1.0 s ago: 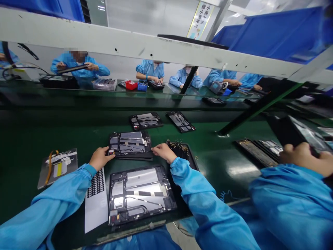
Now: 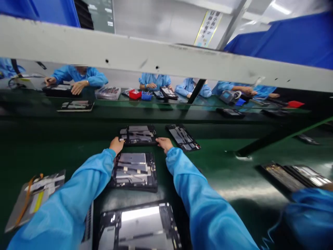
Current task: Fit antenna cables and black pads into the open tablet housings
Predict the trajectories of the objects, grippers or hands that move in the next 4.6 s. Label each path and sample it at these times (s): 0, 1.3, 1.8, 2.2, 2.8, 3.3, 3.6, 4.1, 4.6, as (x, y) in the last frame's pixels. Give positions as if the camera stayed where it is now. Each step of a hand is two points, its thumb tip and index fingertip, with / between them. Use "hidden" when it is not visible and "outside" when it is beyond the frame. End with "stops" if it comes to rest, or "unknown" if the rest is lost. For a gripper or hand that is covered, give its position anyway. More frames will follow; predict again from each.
open tablet housing: (138, 135) (130, 172) stops
left hand: (127, 137)/(124, 135) outside/(61, 237) outside/(65, 234) outside outside outside outside outside outside
right hand: (154, 134)/(156, 134) outside outside outside outside outside outside outside outside

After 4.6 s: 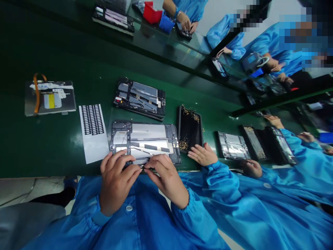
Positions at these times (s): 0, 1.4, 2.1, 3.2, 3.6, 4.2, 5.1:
left hand: (138, 167)/(140, 171) (97, 160)/(99, 148) (86, 146)/(85, 131) (164, 165)/(165, 165) (165, 164)/(167, 164) (166, 163)/(167, 165) (164, 165)/(166, 166)
right hand: (147, 170)/(145, 168) (115, 161)/(112, 156) (91, 137)/(94, 138) (168, 164)/(165, 167) (173, 166)/(171, 162) (173, 164)/(170, 165) (172, 176)/(172, 162)

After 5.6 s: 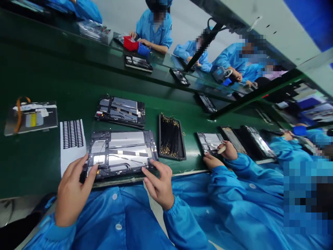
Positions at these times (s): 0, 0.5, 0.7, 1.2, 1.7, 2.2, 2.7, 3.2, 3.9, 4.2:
open tablet housing: (122, 153) (121, 153) (124, 151) (122, 112) stops
left hand: (95, 168)/(89, 154) (91, 171)/(86, 157) (88, 163)/(82, 147) (98, 109)/(95, 107) (64, 164)/(60, 145) (64, 163)/(58, 142) (107, 176)/(110, 171) (115, 174)/(115, 174) (114, 174)/(117, 174) (117, 173)/(118, 174)
right hand: (148, 177)/(143, 169) (154, 161)/(152, 153) (159, 156)/(157, 147) (141, 117)/(140, 115) (66, 155)/(66, 157) (63, 152)/(65, 154) (135, 177)/(132, 177) (121, 176)/(119, 177) (123, 175)/(121, 173) (125, 175)/(123, 172)

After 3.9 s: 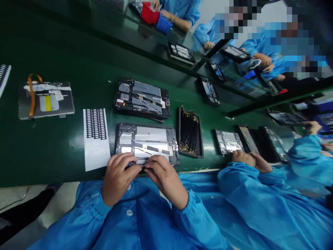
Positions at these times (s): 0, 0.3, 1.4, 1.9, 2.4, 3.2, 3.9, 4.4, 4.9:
left hand: (139, 168)/(141, 169) (141, 167)/(142, 169) (129, 167)/(132, 164) (95, 155)/(94, 140) (107, 157)/(110, 151) (164, 165)/(163, 166) (166, 167)/(168, 166) stops
right hand: (147, 170)/(145, 168) (149, 170)/(147, 167) (137, 169)/(133, 162) (101, 141)/(105, 143) (169, 161)/(166, 162) (169, 167)/(165, 166) (175, 167)/(172, 164) stops

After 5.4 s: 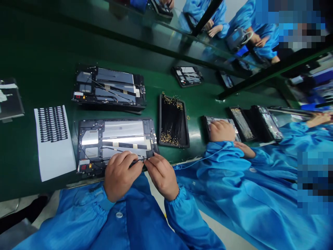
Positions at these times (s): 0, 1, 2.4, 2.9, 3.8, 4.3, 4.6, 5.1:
open tablet housing: (118, 144) (118, 144) (109, 90) (109, 87) stops
left hand: (140, 163)/(140, 166) (131, 166)/(133, 165) (75, 93)/(65, 80) (41, 166)/(31, 144) (47, 165)/(48, 148) (114, 174)/(114, 169) (112, 175)/(111, 175) (112, 175)/(116, 174)
right hand: (149, 168)/(142, 162) (145, 172)/(140, 163) (141, 94)/(141, 97) (48, 156)/(48, 155) (87, 155)/(87, 159) (122, 176)/(120, 176) (119, 173)/(118, 174) (119, 173)/(118, 172)

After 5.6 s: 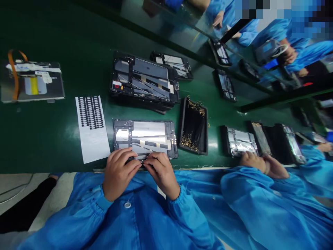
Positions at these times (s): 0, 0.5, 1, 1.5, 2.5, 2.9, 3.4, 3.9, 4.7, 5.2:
left hand: (139, 164)/(141, 164) (138, 164)/(140, 164) (108, 168)/(111, 163) (84, 143)/(82, 124) (155, 161)/(157, 156) (152, 161)/(155, 157) (153, 160)/(154, 159) (155, 159)/(156, 159) (155, 159)/(157, 160) (152, 163)/(157, 160)
right hand: (146, 164)/(143, 163) (145, 170)/(139, 165) (144, 174)/(138, 167) (89, 134)/(89, 134) (173, 161)/(169, 161) (162, 162)/(159, 162) (159, 160)/(156, 160) (164, 161)/(162, 158) (163, 160)/(160, 159) (159, 167)/(161, 157)

